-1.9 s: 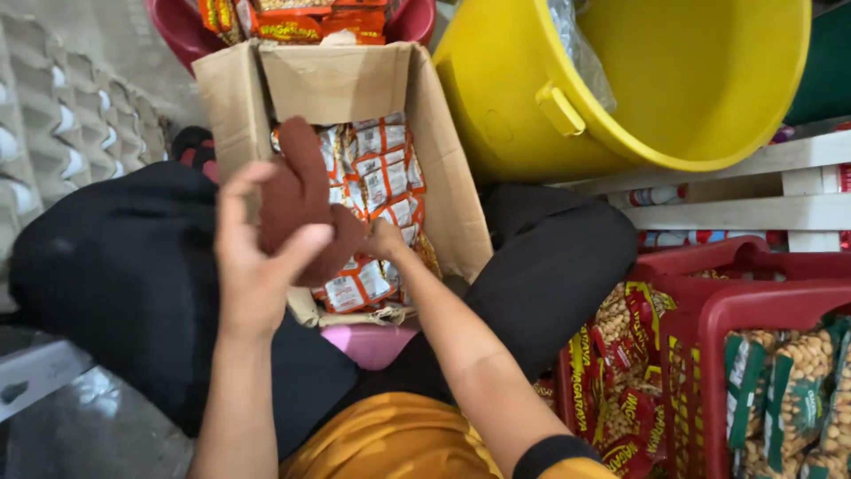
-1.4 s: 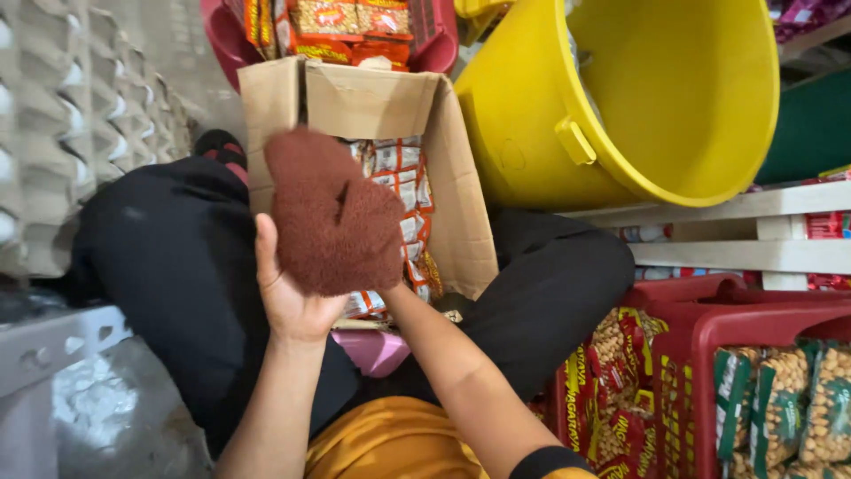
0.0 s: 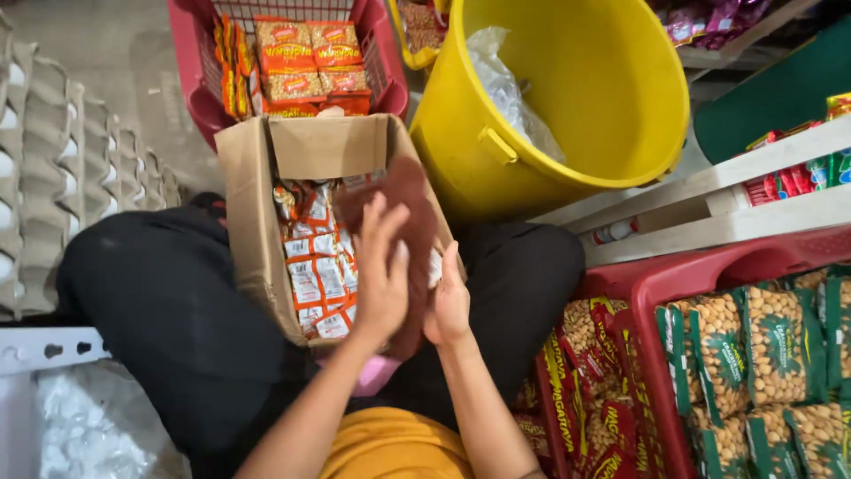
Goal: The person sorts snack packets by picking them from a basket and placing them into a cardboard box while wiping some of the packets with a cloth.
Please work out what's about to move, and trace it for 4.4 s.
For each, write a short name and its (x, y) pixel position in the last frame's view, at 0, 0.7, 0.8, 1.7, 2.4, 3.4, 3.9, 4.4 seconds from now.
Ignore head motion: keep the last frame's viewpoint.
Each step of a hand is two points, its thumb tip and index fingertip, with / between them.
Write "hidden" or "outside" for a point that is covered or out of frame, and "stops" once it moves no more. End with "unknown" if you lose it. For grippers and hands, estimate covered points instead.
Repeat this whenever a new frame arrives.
brown cloth: (403, 239) (362, 250) (358, 251) (416, 258) (457, 240) (375, 235) (327, 219) (404, 262)
orange Nagaraya snack packet: (433, 269) (408, 267) (410, 265) (437, 279) (469, 308) (409, 263) (421, 240) (423, 216)
left hand: (404, 247)/(401, 212) (349, 218)/(342, 207) (348, 220)/(339, 207) (414, 284)/(411, 246) (461, 297)/(465, 254) (392, 254)/(368, 222) (344, 226)/(329, 206) (401, 305)/(418, 277)
right hand: (454, 245)/(416, 223) (431, 271)/(434, 260) (434, 269)/(439, 264) (437, 260)/(432, 258) (483, 228)/(429, 204) (427, 249)/(419, 229) (463, 237)/(433, 216) (470, 227)/(427, 211)

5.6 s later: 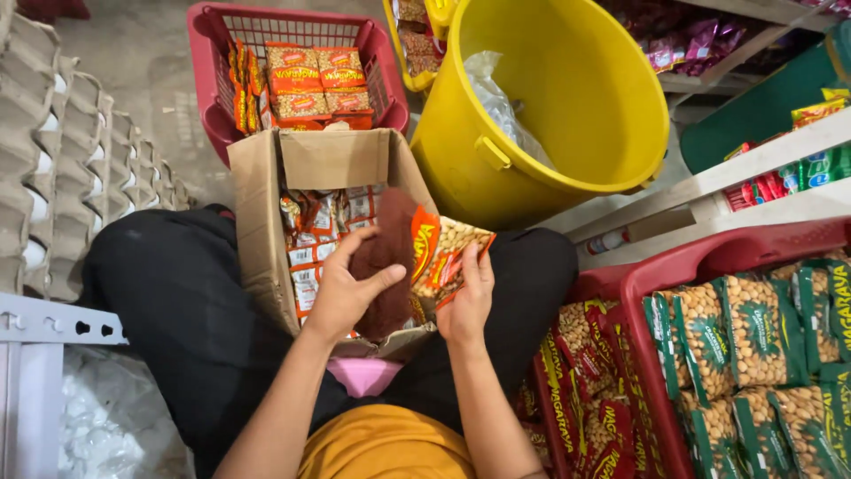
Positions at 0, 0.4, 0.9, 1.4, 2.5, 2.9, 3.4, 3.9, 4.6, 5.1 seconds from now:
brown cloth: (386, 259) (404, 242) (317, 272) (406, 248) (369, 268) (307, 254) stops
orange Nagaraya snack packet: (445, 255) (428, 278) (416, 268) (367, 231) (425, 255) (419, 248) (401, 240) (413, 242) (405, 249) (390, 258)
left hand: (401, 270)/(384, 231) (409, 278)/(401, 240) (343, 257)/(335, 238) (419, 287)/(414, 256) (365, 223)/(365, 215) (384, 261)/(386, 235) (379, 266)/(356, 217) (381, 259)/(375, 252) (392, 261)/(388, 240) (390, 260)/(388, 248)
right hand: (479, 243)/(463, 242) (430, 271)/(430, 267) (442, 252)/(432, 252) (434, 247)/(408, 239) (428, 263)/(424, 239) (429, 248)/(425, 230) (403, 266)/(410, 242) (406, 269)/(413, 237) (404, 266)/(410, 245) (400, 273)/(401, 266)

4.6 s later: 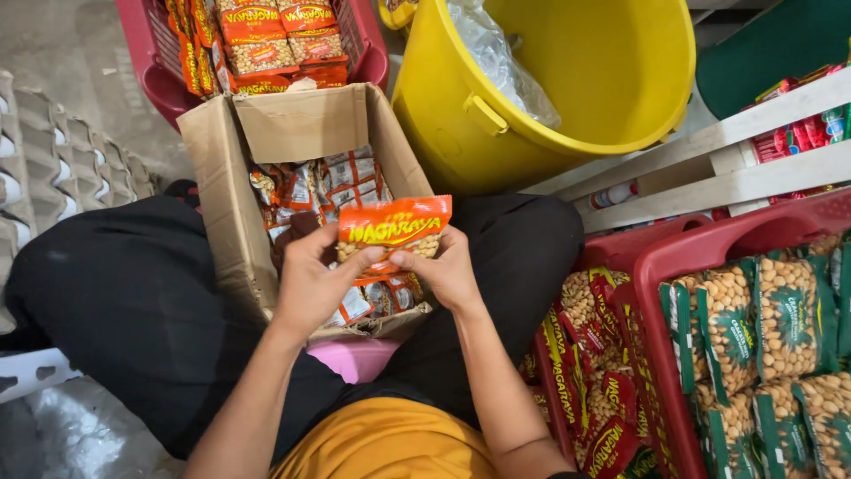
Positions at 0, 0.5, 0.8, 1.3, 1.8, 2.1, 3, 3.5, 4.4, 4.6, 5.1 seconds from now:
brown cloth: (295, 234) (295, 234) (295, 234) (295, 234) (295, 234) (295, 234) (295, 234) (295, 234) (295, 234) (295, 234) (297, 276)
orange Nagaraya snack packet: (392, 234) (377, 244) (381, 246) (373, 239) (368, 229) (360, 201) (237, 41) (268, 131) (259, 111) stops
left hand: (377, 254)/(371, 231) (375, 252)/(372, 238) (376, 259)/(370, 236) (375, 263)/(366, 236) (367, 260)/(358, 227) (352, 244)/(334, 211) (226, 54)/(215, 46) (245, 137)/(249, 136) (310, 166)/(305, 158) (346, 284)/(333, 269) (320, 292)/(311, 274)
right hand: (392, 255)/(397, 230) (389, 261)/(389, 252) (390, 256)/(389, 241) (400, 245)/(398, 234) (402, 240)/(399, 222) (381, 232)/(380, 196) (300, 155)/(320, 145) (299, 158)/(318, 143) (301, 153)/(314, 122) (334, 223)/(341, 211) (368, 219)/(370, 223)

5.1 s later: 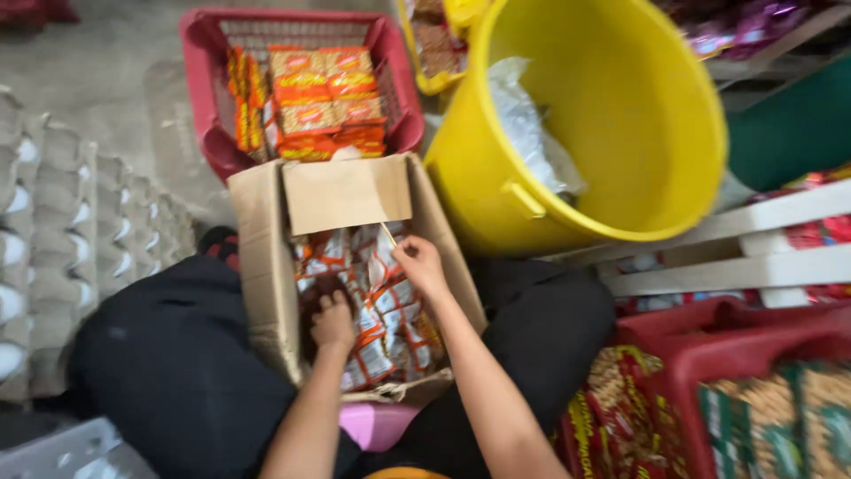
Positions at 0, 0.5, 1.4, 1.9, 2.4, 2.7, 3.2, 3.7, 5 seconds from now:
brown cloth: (323, 303) (362, 277) (405, 327) (409, 297) (382, 311) (393, 326) (392, 390) (374, 363) (440, 341)
orange Nagaraya snack packet: (391, 242) (476, 231) (435, 289) (439, 268) (474, 278) (441, 313) (409, 284) (427, 294) (450, 275)
left hand: (343, 318)/(336, 301) (347, 285)/(340, 255) (417, 267)/(420, 252) (441, 320)/(454, 300) (354, 301)/(359, 276) (370, 266)/(370, 257) (370, 273)/(397, 250) (408, 317)/(401, 285) (471, 346)/(485, 327)
right hand: (395, 250)/(396, 254) (523, 229)/(491, 204) (467, 283)/(428, 242) (496, 256)/(437, 228) (518, 269)/(474, 241) (476, 291)/(428, 274) (409, 323)/(411, 257) (459, 282)/(439, 265) (515, 278)/(461, 265)

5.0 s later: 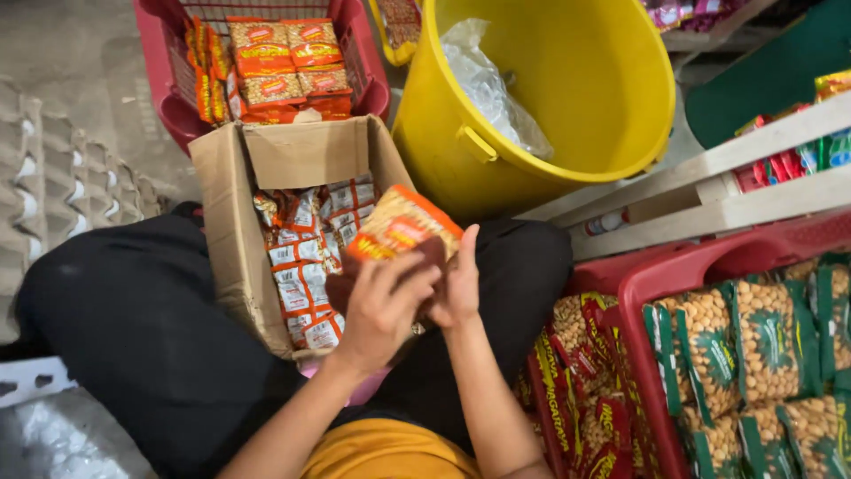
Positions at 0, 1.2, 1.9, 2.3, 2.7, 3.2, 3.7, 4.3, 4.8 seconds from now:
brown cloth: (386, 282) (366, 248) (378, 260) (357, 252) (346, 265) (361, 255) (346, 283) (357, 260) (345, 261)
orange Nagaraya snack packet: (406, 233) (419, 247) (414, 238) (421, 256) (417, 254) (421, 251) (411, 239) (395, 245) (401, 241)
left hand: (421, 294)/(433, 274) (371, 222)/(367, 213) (389, 266)/(394, 251) (385, 237)/(389, 225) (396, 249)/(403, 234) (401, 239)/(409, 225) (351, 283)/(357, 272) (356, 241)/(349, 214) (358, 266)/(345, 221)
right hand: (468, 234)/(416, 223) (436, 243)/(403, 222) (455, 241)/(416, 219) (431, 261)/(399, 239) (464, 252)/(409, 230) (449, 249)/(404, 227) (465, 231)/(414, 212) (432, 247)/(394, 226) (437, 267)/(437, 228)

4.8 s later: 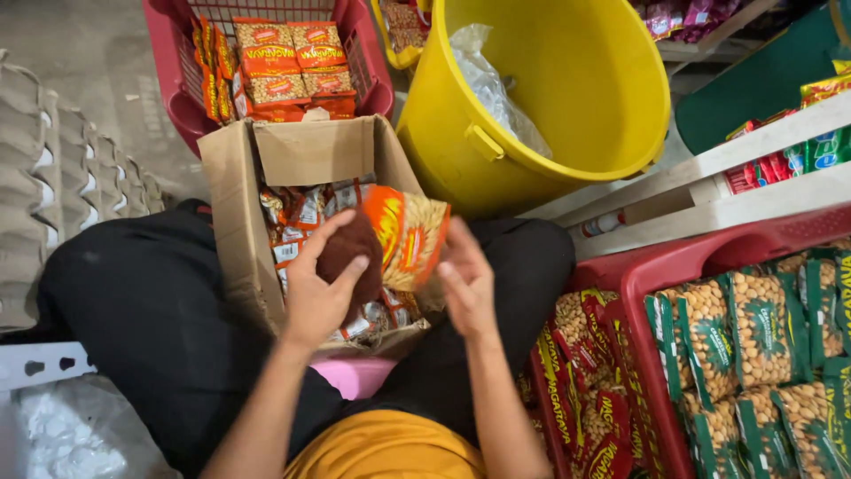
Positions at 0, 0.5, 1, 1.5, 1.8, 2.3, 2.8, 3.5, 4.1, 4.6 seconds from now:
brown cloth: (351, 255) (352, 303) (365, 285) (355, 269) (343, 268) (342, 272) (369, 269) (388, 280) (359, 260) (391, 285)
orange Nagaraya snack packet: (406, 237) (407, 300) (398, 244) (408, 262) (409, 267) (416, 270) (424, 253) (438, 271) (412, 258) (405, 230)
left hand: (364, 261)/(351, 216) (380, 286)/(390, 246) (395, 276)/(399, 249) (380, 247)/(376, 225) (380, 237)/(382, 214) (398, 243)/(399, 214) (390, 251)/(394, 222) (404, 254)/(387, 221) (394, 245)/(375, 231) (436, 288)/(443, 262)
right hand: (440, 263)/(440, 225) (413, 292)/(381, 263) (440, 235)/(386, 241) (441, 243)/(391, 229) (446, 242)/(396, 228) (473, 242)/(395, 221) (445, 233)/(400, 217) (467, 245)/(434, 224) (439, 244)/(393, 237) (478, 225)/(417, 218)

